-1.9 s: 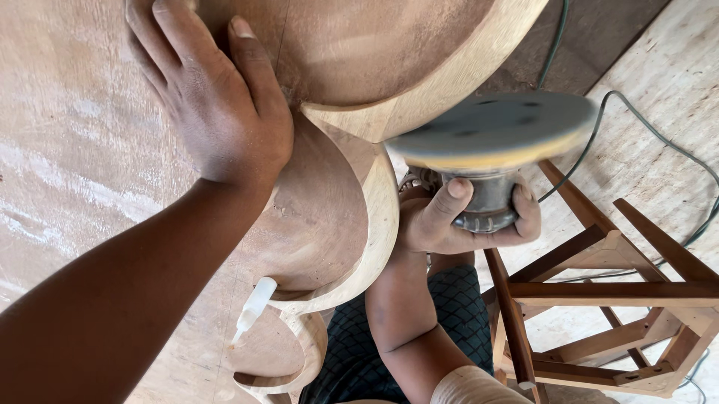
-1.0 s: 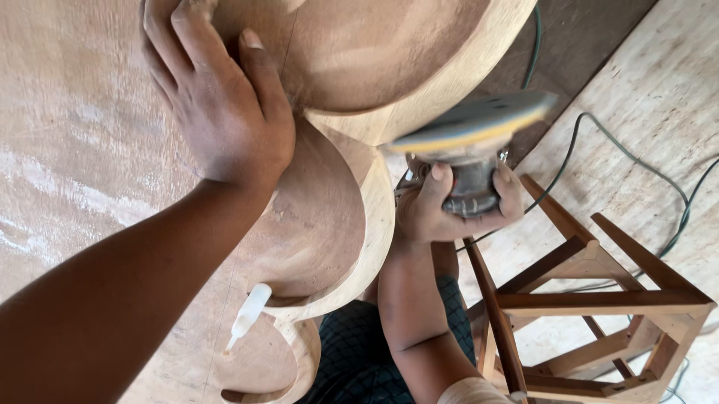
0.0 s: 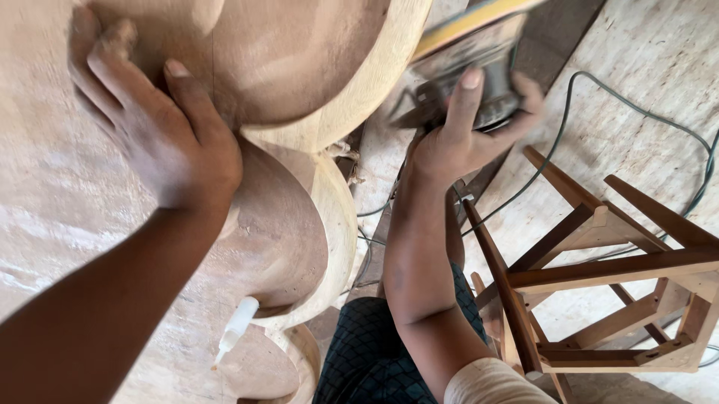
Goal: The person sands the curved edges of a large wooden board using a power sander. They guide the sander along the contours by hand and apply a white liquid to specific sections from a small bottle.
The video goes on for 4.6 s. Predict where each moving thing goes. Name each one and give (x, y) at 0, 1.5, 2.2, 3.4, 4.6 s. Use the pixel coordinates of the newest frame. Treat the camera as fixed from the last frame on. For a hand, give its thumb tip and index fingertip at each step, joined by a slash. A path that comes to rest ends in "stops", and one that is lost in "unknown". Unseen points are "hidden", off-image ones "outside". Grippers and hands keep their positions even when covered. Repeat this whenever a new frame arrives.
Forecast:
orbital power sander with yellow and blue pad: (466, 65) (479, 76) (420, 124) (294, 108) (321, 38)
left hand: (173, 74)/(139, 38) (174, 69)/(154, 41) (156, 73)/(127, 41) (125, 64)/(79, 22) (52, 11)/outside
right hand: (478, 92)/(517, 88) (487, 104)/(499, 84) (424, 148)/(466, 138) (273, 131)/(312, 114) (315, 58)/(379, 50)

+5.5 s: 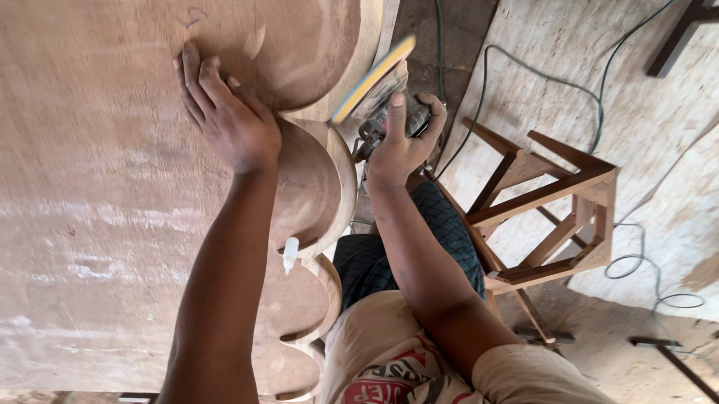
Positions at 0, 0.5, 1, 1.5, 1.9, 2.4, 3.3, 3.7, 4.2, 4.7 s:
orbital power sander with yellow and blue pad: (384, 99) (402, 70) (385, 71) (384, 59) (382, 49) (394, 33) (394, 100) (401, 68) (413, 44) (417, 68)
left hand: (227, 75)/(214, 56) (225, 62)/(209, 42) (223, 57)/(207, 42) (210, 65)/(185, 51) (213, 67)/(193, 53) (212, 69)/(196, 51) (222, 86)/(212, 68) (220, 86)/(205, 66) (224, 89)/(209, 66) (234, 92)/(221, 69)
right hand: (401, 96)/(420, 94) (438, 57)/(437, 57) (418, 60)/(410, 59) unknown

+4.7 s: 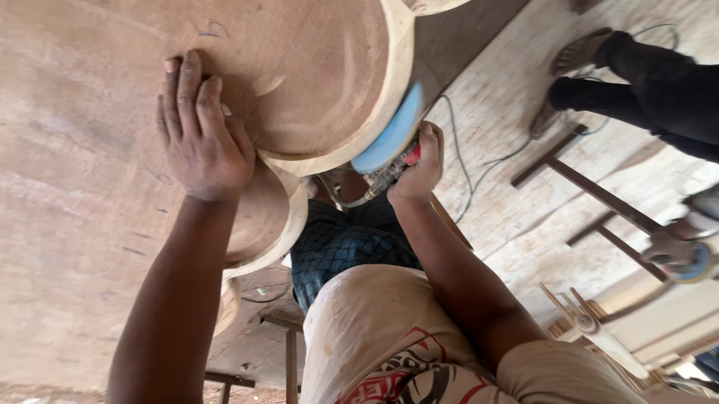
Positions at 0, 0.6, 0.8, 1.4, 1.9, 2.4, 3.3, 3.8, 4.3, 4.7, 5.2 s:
orbital power sander with yellow and blue pad: (400, 141) (402, 129) (370, 160) (383, 112) (402, 90) (396, 119) (394, 106) (446, 28) (427, 2) (423, 81) (414, 112)
left hand: (221, 107)/(214, 78) (216, 105)/(207, 75) (207, 109)/(201, 83) (203, 91)/(194, 60) (213, 65)/(206, 37) (203, 60)/(198, 30) (189, 49)/(180, 19) (201, 44)/(195, 11) (198, 45)/(195, 12) (212, 58)/(208, 22) (214, 60)/(210, 27)
right hand: (433, 129)/(419, 122) (437, 113)/(424, 113) (409, 151)/(400, 141) (410, 112)/(415, 107) (429, 87)/(443, 91) (413, 120)/(422, 123) (392, 103)/(435, 108) (449, 17)/(473, 36) outside (434, 70)/(467, 79) (434, 104)/(452, 104)

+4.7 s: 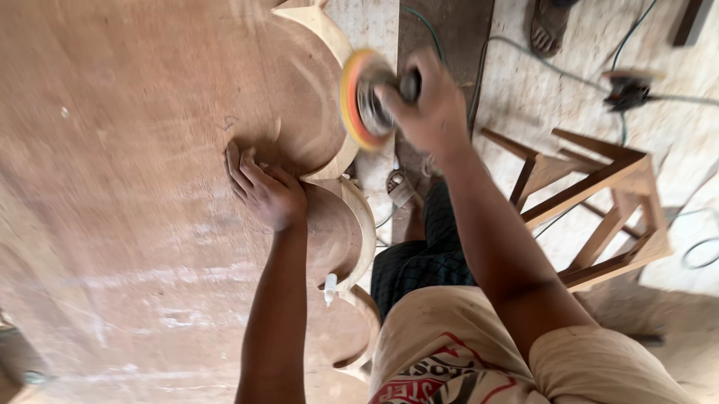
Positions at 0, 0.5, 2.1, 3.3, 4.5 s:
orbital power sander with yellow and blue pad: (375, 99) (386, 120) (386, 105) (434, 80) (433, 71)
left hand: (261, 168)/(251, 151) (261, 168)/(252, 153) (279, 164)/(253, 145) (298, 154)/(277, 134) (299, 147)/(280, 122)
right hand: (376, 88)/(406, 75) (392, 107)/(411, 96) (400, 91)/(407, 84) (444, 82)/(473, 70) (439, 73)/(447, 59)

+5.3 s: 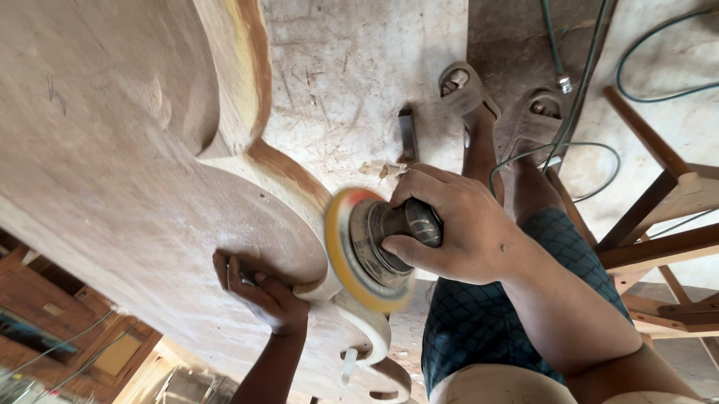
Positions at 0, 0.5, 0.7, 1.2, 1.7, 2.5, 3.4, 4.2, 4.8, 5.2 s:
orbital power sander with yellow and blue pad: (380, 241) (381, 211) (390, 226) (369, 238) (382, 195) (435, 246) (437, 214) (424, 187) (438, 184) (480, 180)
left hand: (256, 277)/(234, 257) (268, 280)/(238, 263) (266, 277)/(236, 261) (265, 278)/(235, 262) (284, 295)/(259, 280) (307, 295)/(284, 280) (322, 294)/(300, 281) (337, 298)/(315, 286) (342, 296)/(323, 287) (356, 298)/(341, 287)
right hand: (394, 246)/(400, 211) (403, 220)/(407, 183) (398, 239)/(405, 200) (381, 252)/(389, 215) (398, 191)/(403, 165) (450, 250)/(450, 216) (443, 215)/(439, 181) (428, 186)/(422, 154) (445, 175)/(433, 146) (473, 164)/(463, 139)

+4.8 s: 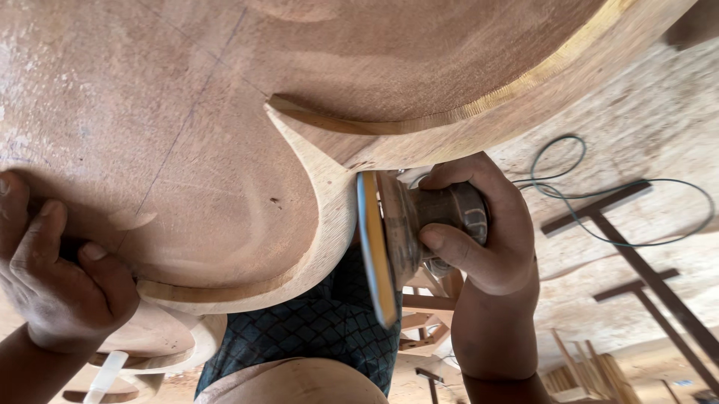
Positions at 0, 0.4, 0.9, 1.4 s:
orbital power sander with yellow and blue pad: (409, 230) (410, 238) (416, 240) (395, 244)
left hand: (83, 242)/(50, 209) (105, 254)/(85, 222) (120, 258)/(110, 223) (306, 141)/(293, 69)
right hand: (435, 235)/(435, 190) (431, 228)/(427, 191) (427, 219)/(425, 205) (408, 214)/(406, 207)

